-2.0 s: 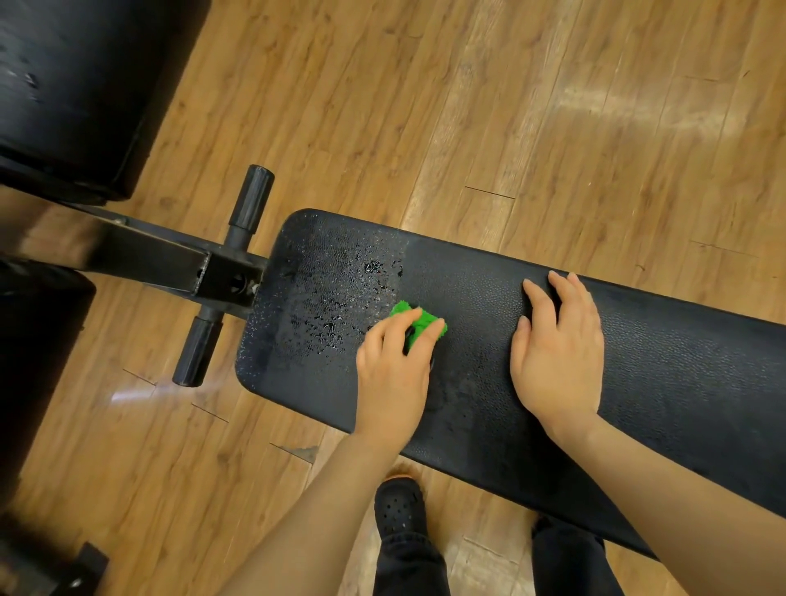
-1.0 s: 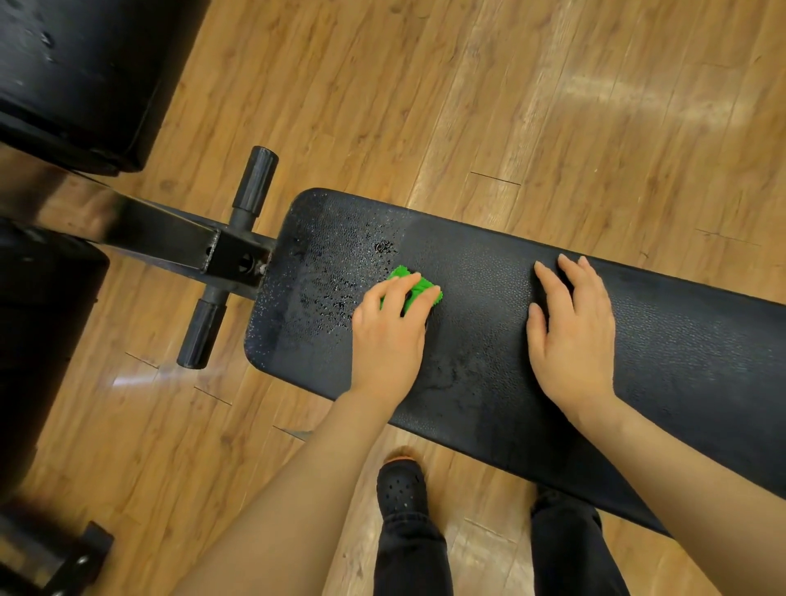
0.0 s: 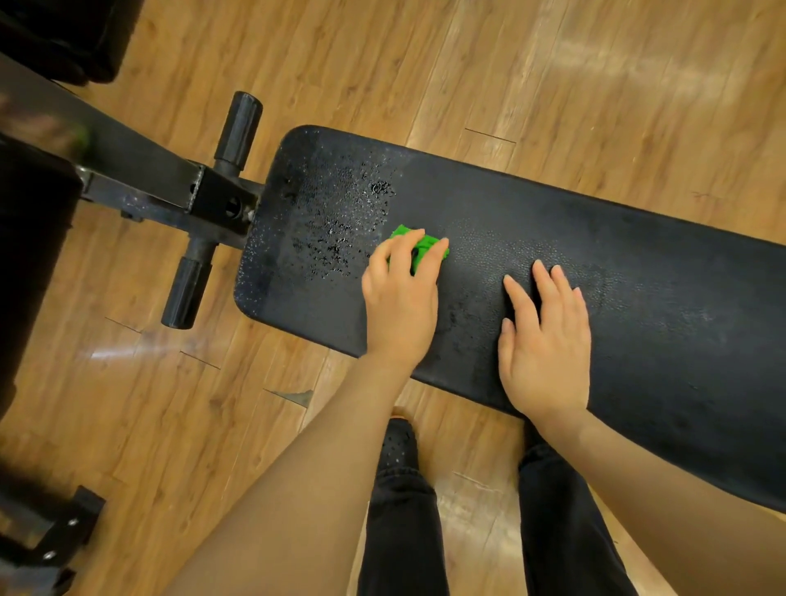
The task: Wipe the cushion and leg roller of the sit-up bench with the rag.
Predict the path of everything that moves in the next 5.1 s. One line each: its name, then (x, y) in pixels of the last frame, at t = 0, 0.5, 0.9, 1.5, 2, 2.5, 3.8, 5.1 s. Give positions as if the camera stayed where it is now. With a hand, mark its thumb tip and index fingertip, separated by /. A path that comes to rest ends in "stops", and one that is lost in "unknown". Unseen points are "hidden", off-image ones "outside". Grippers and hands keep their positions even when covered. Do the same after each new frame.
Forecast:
green rag: (420, 246) (416, 317) (432, 307) (458, 277) (440, 331) (405, 133) (373, 152) (344, 170)
left hand: (421, 276)/(436, 244) (424, 343)/(437, 312) (435, 338)/(451, 305) (462, 303)/(477, 272) (440, 368)/(465, 327) (398, 143)/(406, 112) (368, 181)/(379, 155) (342, 191)/(351, 172)
right hand: (512, 316)/(519, 275) (513, 315)/(518, 276) (514, 315)/(519, 274) (513, 315)/(518, 274) (507, 311)/(519, 274) (426, 211)/(438, 178) (415, 208)/(445, 175) (412, 210)/(444, 175)

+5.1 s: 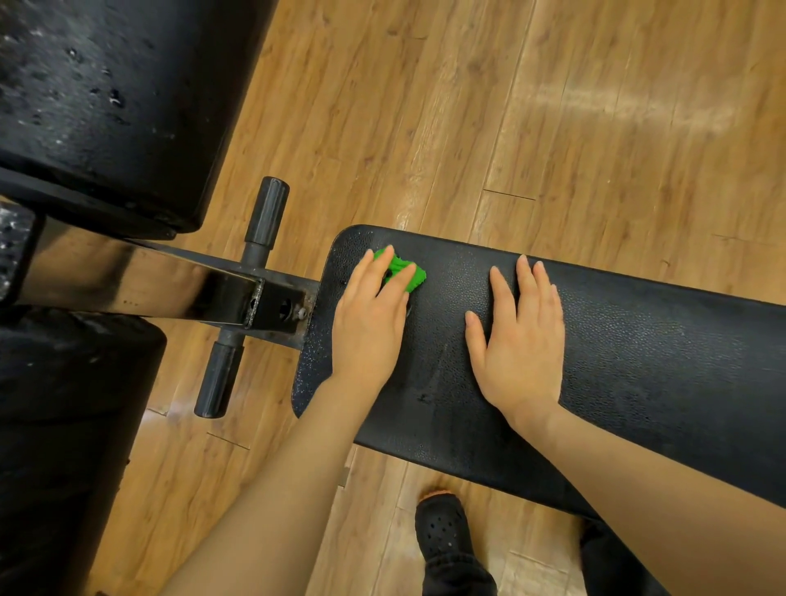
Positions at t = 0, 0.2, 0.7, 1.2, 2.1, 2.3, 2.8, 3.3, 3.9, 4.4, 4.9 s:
green rag: (400, 270) (398, 237) (369, 284) (347, 263) (314, 385) (315, 387) (344, 347) (347, 352) (357, 382) (377, 361) (399, 351)
left hand: (402, 292)/(406, 270) (393, 260)/(400, 235) (371, 310)/(375, 280) (350, 290)/(351, 262) (322, 422)/(317, 387) (324, 415)/(318, 384) (349, 379)/(349, 349) (355, 381)/(355, 349) (361, 418)/(365, 383) (377, 395)/(387, 362) (398, 383)/(408, 351)
right hand: (477, 307)/(505, 269) (477, 307)/(505, 270) (477, 309)/(506, 270) (477, 308)/(505, 271) (489, 394)/(495, 346) stops

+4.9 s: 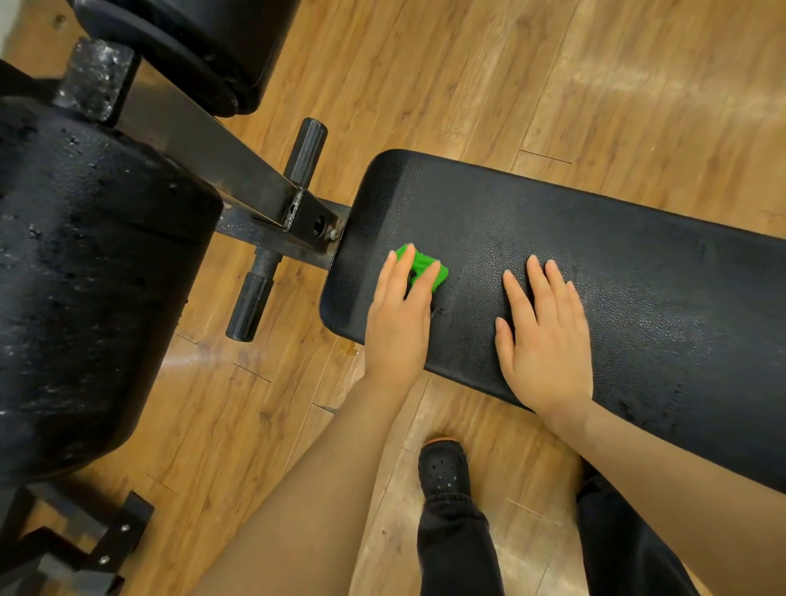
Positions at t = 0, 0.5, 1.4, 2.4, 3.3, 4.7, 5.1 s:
green rag: (422, 268) (431, 323) (438, 343) (304, 317) (356, 337) (378, 350) (437, 374)
left hand: (418, 297)/(431, 269) (431, 361)/(445, 321) (438, 391)/(446, 343) (310, 333)/(279, 320) (358, 329)/(326, 330) (392, 340)/(356, 339) (456, 361)/(412, 357)
right hand: (505, 314)/(517, 272) (506, 313)/(517, 271) (505, 316)/(514, 274) (400, 283)/(371, 252) (389, 295)/(362, 265) (390, 294)/(361, 265) (473, 326)/(442, 305)

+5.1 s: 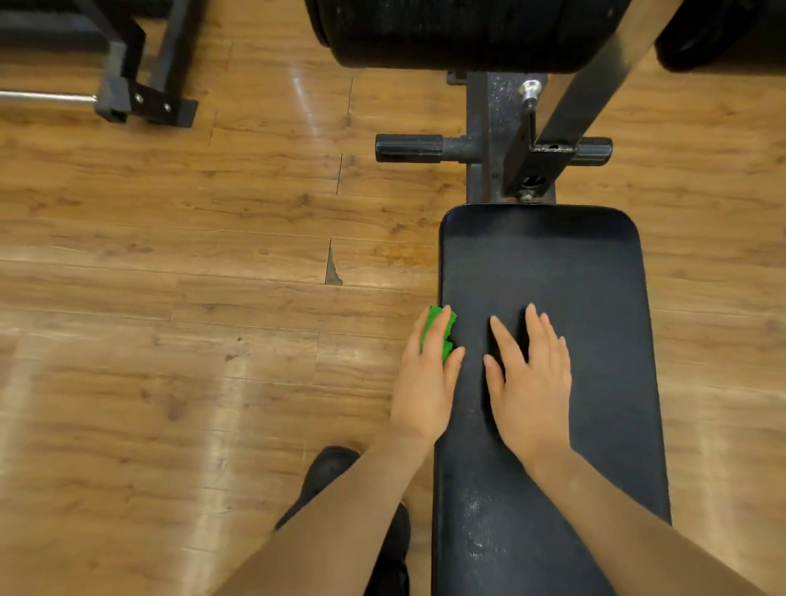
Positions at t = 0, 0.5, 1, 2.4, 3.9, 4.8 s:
green rag: (440, 332) (440, 331) (433, 426) (427, 519) outside outside
left hand: (459, 345)/(446, 304) (455, 345)/(443, 304) (450, 442)/(435, 395) (446, 543)/(433, 481) outside outside
right hand: (494, 351)/(502, 317) (495, 362)/(503, 325) (494, 364)/(503, 326) (488, 533)/(501, 487) outside/(502, 583) outside

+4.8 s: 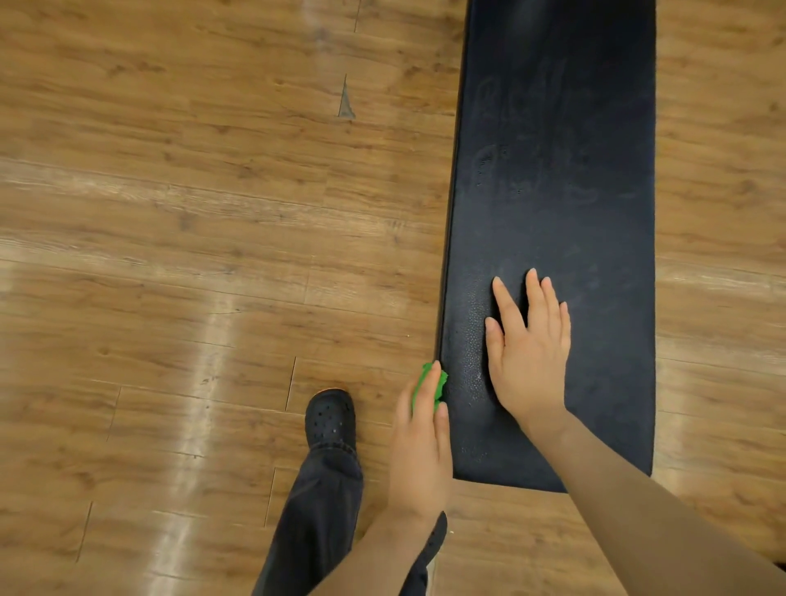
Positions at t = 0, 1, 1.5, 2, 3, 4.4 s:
green rag: (432, 383) (454, 331) (534, 86) outside outside outside
left hand: (443, 400)/(444, 360) (467, 337)/(449, 300) (540, 92)/(534, 61) outside outside outside
right hand: (498, 315)/(505, 280) (655, 340)/(643, 295) (673, 163)/(651, 154) (650, 4)/outside outside outside

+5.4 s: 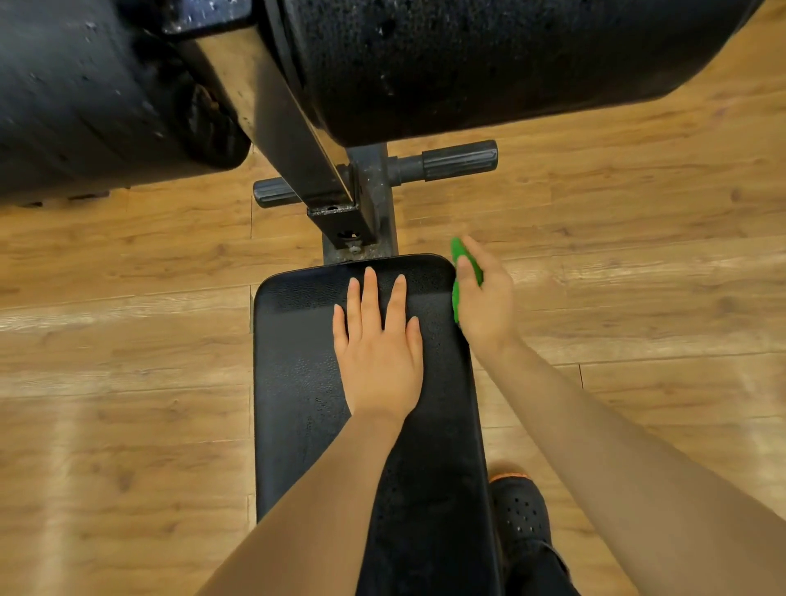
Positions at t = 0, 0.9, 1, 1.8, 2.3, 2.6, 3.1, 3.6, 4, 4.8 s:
green rag: (464, 275) (465, 332) (465, 333) (462, 322) (468, 375) (488, 482) (479, 417) (498, 530) outside outside
left hand: (407, 317)/(392, 280) (406, 315)/(392, 278) (405, 316)/(391, 279) (418, 430)/(407, 383) (418, 429)/(407, 381) (418, 429)/(405, 381) (417, 429)/(406, 381) (434, 474)/(418, 417) (450, 571)/(436, 511) (449, 573)/(437, 513)
right hand: (462, 258)/(460, 238) (464, 334)/(470, 303) (464, 334)/(470, 301) (462, 336)/(472, 297) (467, 383)/(472, 343) (481, 481)/(483, 439) (475, 418)/(477, 378) (488, 537)/(496, 484) outside/(512, 589) outside

